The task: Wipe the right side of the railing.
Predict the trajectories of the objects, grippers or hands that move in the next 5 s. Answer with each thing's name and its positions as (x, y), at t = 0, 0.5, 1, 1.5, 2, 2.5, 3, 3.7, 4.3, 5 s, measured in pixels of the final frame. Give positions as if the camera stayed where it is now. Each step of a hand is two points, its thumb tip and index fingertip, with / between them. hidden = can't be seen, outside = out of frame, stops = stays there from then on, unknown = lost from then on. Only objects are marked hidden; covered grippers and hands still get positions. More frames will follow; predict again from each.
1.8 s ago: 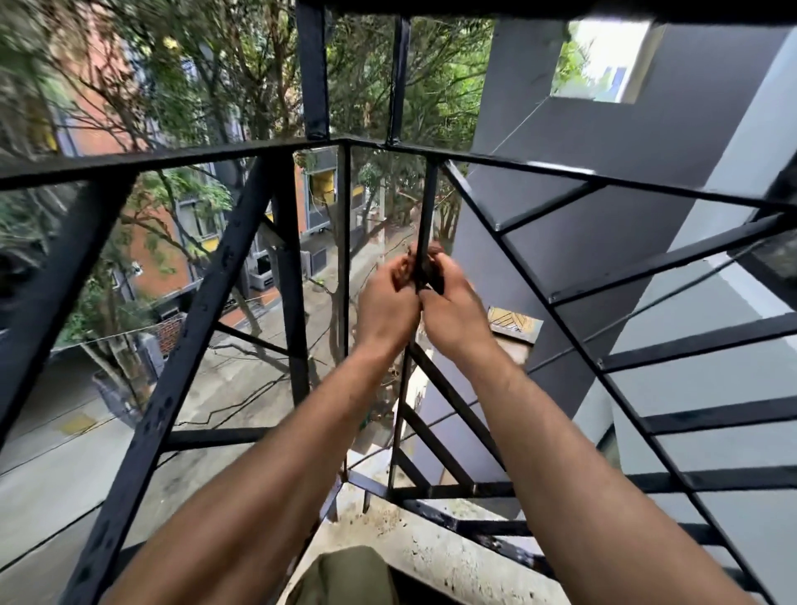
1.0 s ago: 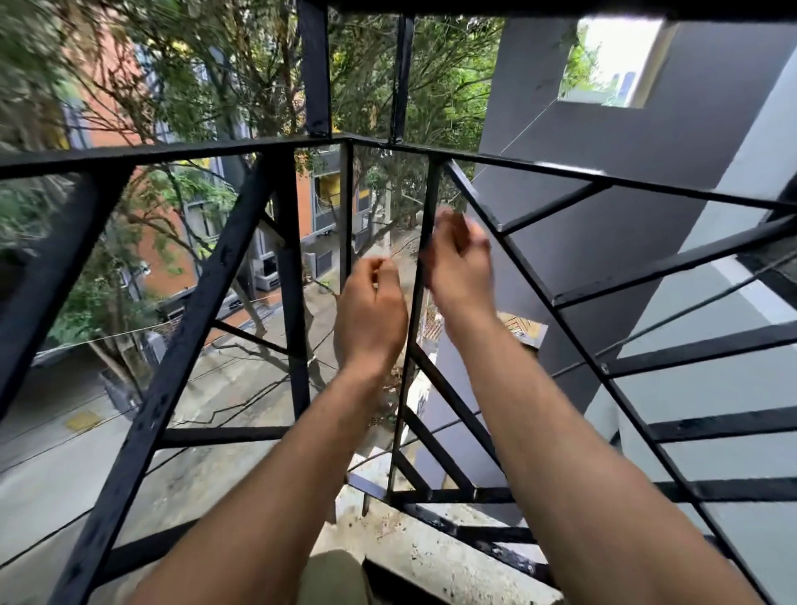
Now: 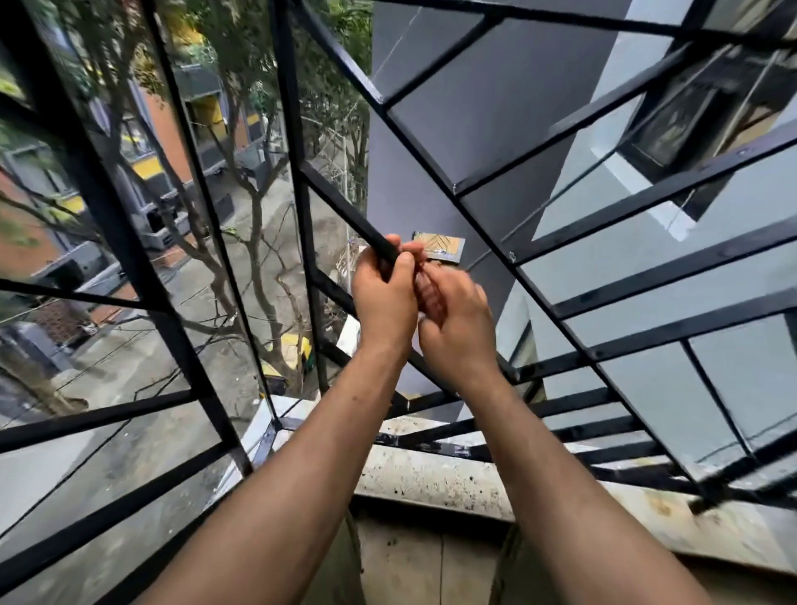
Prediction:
reddish-brown cloth: (427, 292) (506, 400) (514, 371) (490, 380) (429, 345) (348, 298) (332, 320) (333, 361) (431, 395) (356, 392)
left hand: (404, 260)/(400, 246) (452, 301)/(456, 298) (455, 301)/(456, 299) (372, 348)/(380, 354) (380, 351)/(387, 342) (320, 298)/(342, 304) (315, 331)/(339, 334) (339, 342)/(353, 351) (340, 347)/(347, 362) (297, 358)/(334, 366)
right hand: (429, 315)/(417, 280) (521, 387)/(496, 362) (480, 375)/(487, 342) (447, 388)/(444, 364) (429, 364)/(428, 357) (335, 308)/(332, 299) (325, 369)/(314, 327) (340, 379)/(334, 335) (389, 397)/(391, 373) (316, 385)/(316, 371)

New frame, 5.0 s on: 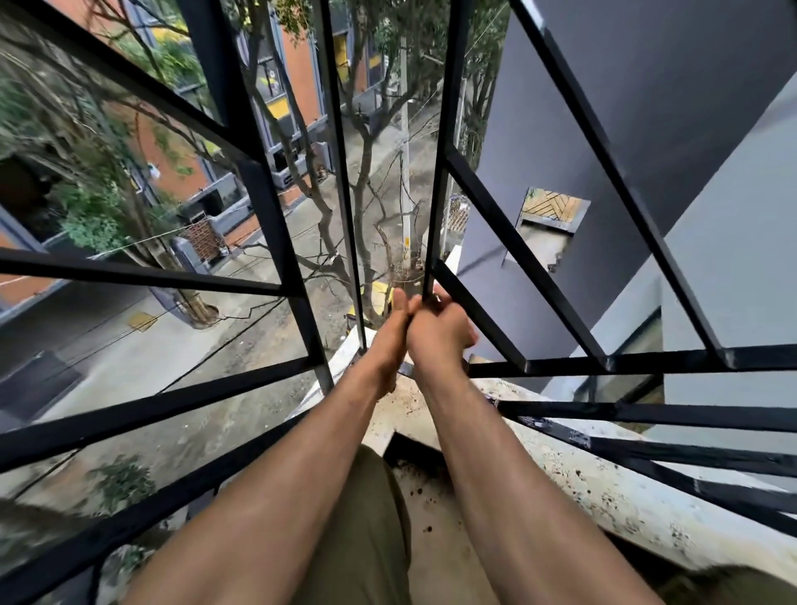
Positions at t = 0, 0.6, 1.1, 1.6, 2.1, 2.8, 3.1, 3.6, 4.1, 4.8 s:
reddish-brown cloth: (463, 334) (423, 341) (440, 361) (444, 419) (510, 417) (636, 414) (753, 446) outside (515, 452) (589, 502)
left hand: (401, 276)/(439, 300) (379, 305)/(424, 325) (414, 315)/(440, 340) (429, 388)/(422, 388) (484, 410)/(486, 409) (624, 385)/(618, 391) (638, 396)/(608, 375) (643, 419)/(607, 391) (622, 386)/(612, 415) (650, 406)/(625, 421)
right hand: (417, 316)/(419, 299) (436, 373)/(426, 327) (444, 372)/(467, 346) (459, 414)/(460, 401) (496, 398)/(494, 404) (639, 436)/(634, 400) (779, 428)/(778, 411) outside (561, 446)/(558, 416) (595, 468)/(583, 424)

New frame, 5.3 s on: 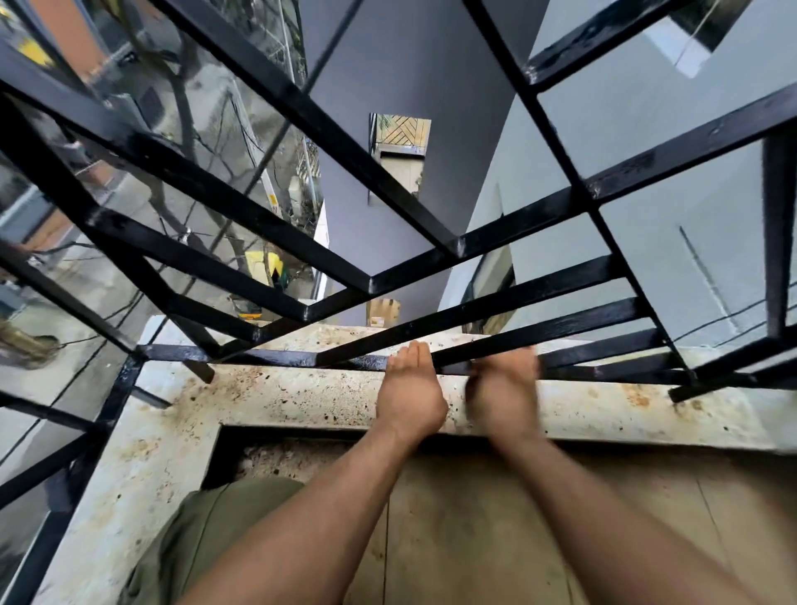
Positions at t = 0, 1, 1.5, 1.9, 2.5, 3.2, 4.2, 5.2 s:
reddish-brown cloth: (476, 389) (541, 347) (553, 361) (563, 360) (638, 389) (714, 365) (702, 349) (724, 296)
left hand: (430, 387)/(427, 353) (545, 415)/(554, 373) (530, 391)/(510, 351) (520, 389)/(500, 342) (628, 414)/(611, 359) (688, 361)/(674, 336) (676, 372)/(658, 337) (739, 168)/(768, 149)
right hand: (478, 379)/(470, 368) (554, 408)/(526, 375) (541, 395)/(529, 383) (546, 399)/(544, 376) (628, 403)/(643, 380) (723, 400)/(725, 349) (695, 389)/(670, 362) (608, 245)/(602, 246)

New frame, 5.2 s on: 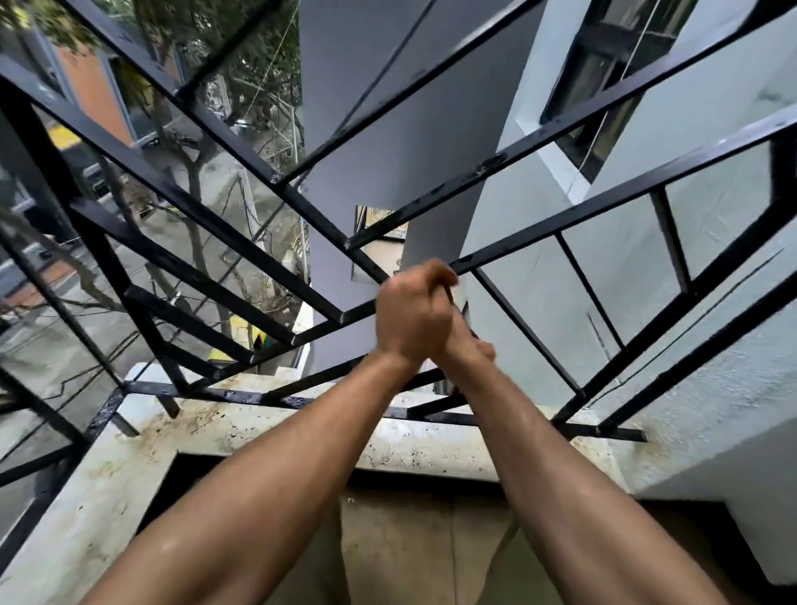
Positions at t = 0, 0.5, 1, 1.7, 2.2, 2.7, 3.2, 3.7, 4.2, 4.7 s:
reddish-brown cloth: (481, 352) (407, 342) (530, 313) (580, 278) (499, 326) (468, 313) (565, 370) (572, 376) (557, 399) (655, 339)
left hand: (438, 288)/(456, 280) (449, 233)/(458, 248) (452, 230)/(461, 259) (463, 243)/(465, 277) (475, 224)/(474, 258) (515, 203)/(500, 249) (538, 356)/(530, 330) (538, 355)/(521, 346) (532, 356)/(517, 344) (624, 298)/(593, 302)
right hand: (423, 321)/(416, 321) (402, 307)/(389, 307) (541, 302)/(532, 299) (693, 244)/(631, 230) (472, 291)/(477, 275) (449, 291)/(462, 264) (524, 365)/(536, 341) (580, 412)/(590, 368) (577, 395)/(574, 376) (717, 322)/(726, 318)

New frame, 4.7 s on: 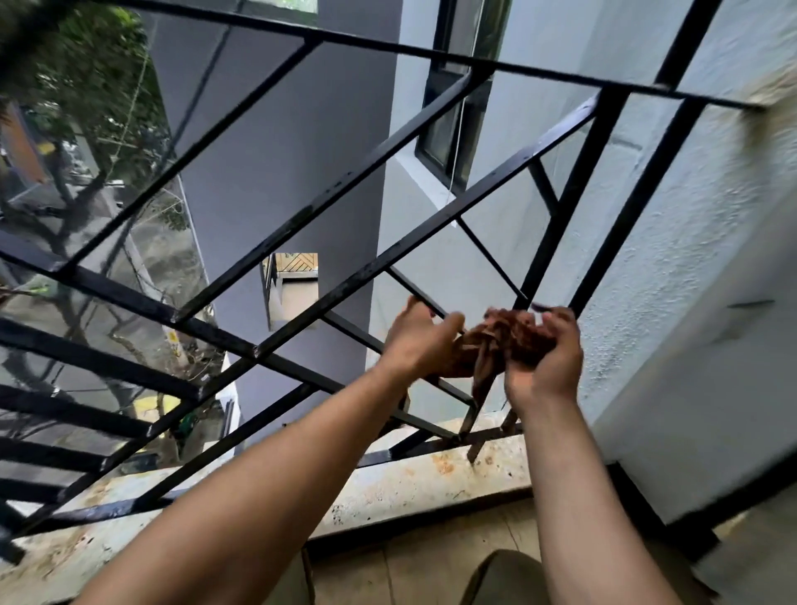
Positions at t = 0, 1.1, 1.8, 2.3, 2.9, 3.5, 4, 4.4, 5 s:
reddish-brown cloth: (498, 346) (496, 343) (469, 352) (417, 327) (513, 245) (486, 280) (564, 210) (541, 202) (407, 237)
left hand: (465, 315)/(448, 321) (437, 298)/(448, 310) (425, 302)/(427, 300) (384, 292)/(400, 289) (411, 253)/(412, 294) (472, 201)/(436, 219) (470, 206)/(436, 225) (471, 202)/(439, 225) (394, 149)/(430, 203)
right hand: (539, 320)/(543, 316) (521, 314)/(514, 320) (456, 343)/(455, 331) (436, 328)/(433, 300) (460, 264)/(465, 238) (499, 278)/(499, 255) (571, 224)/(557, 170) (539, 200)/(532, 205) (384, 281)/(383, 261)

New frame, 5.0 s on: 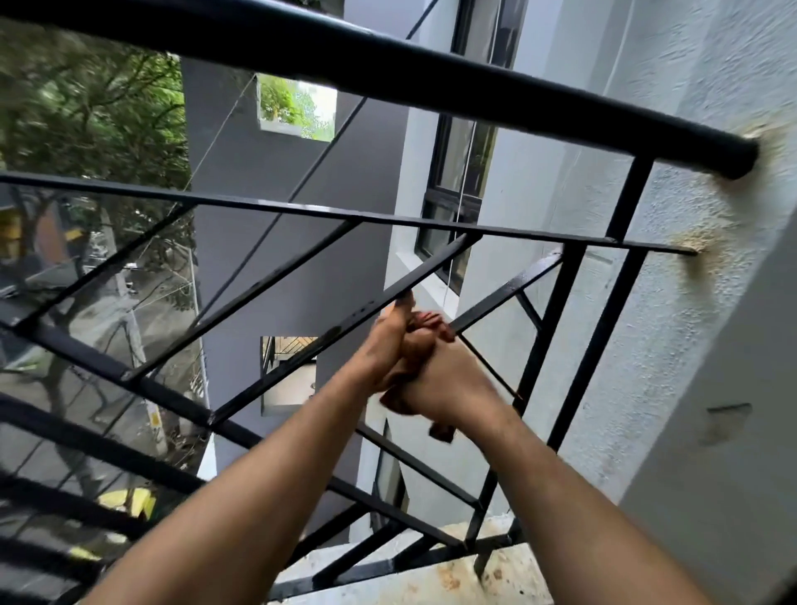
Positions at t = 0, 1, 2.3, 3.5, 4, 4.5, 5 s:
reddish-brown cloth: (417, 355) (504, 312) (280, 496) (314, 364) (475, 283) (271, 487) (259, 481)
left hand: (407, 287)/(436, 326) (309, 382)/(335, 385) (188, 383)/(211, 408) (250, 373)/(255, 358) (259, 334)/(289, 354) (178, 396)/(192, 412) (204, 399)/(222, 408)
right hand: (398, 393)/(397, 375) (468, 335)/(478, 309) (272, 480)/(273, 447) (334, 344)/(345, 319) (438, 301)/(450, 269) (266, 477)/(271, 432) (250, 473)/(247, 451)

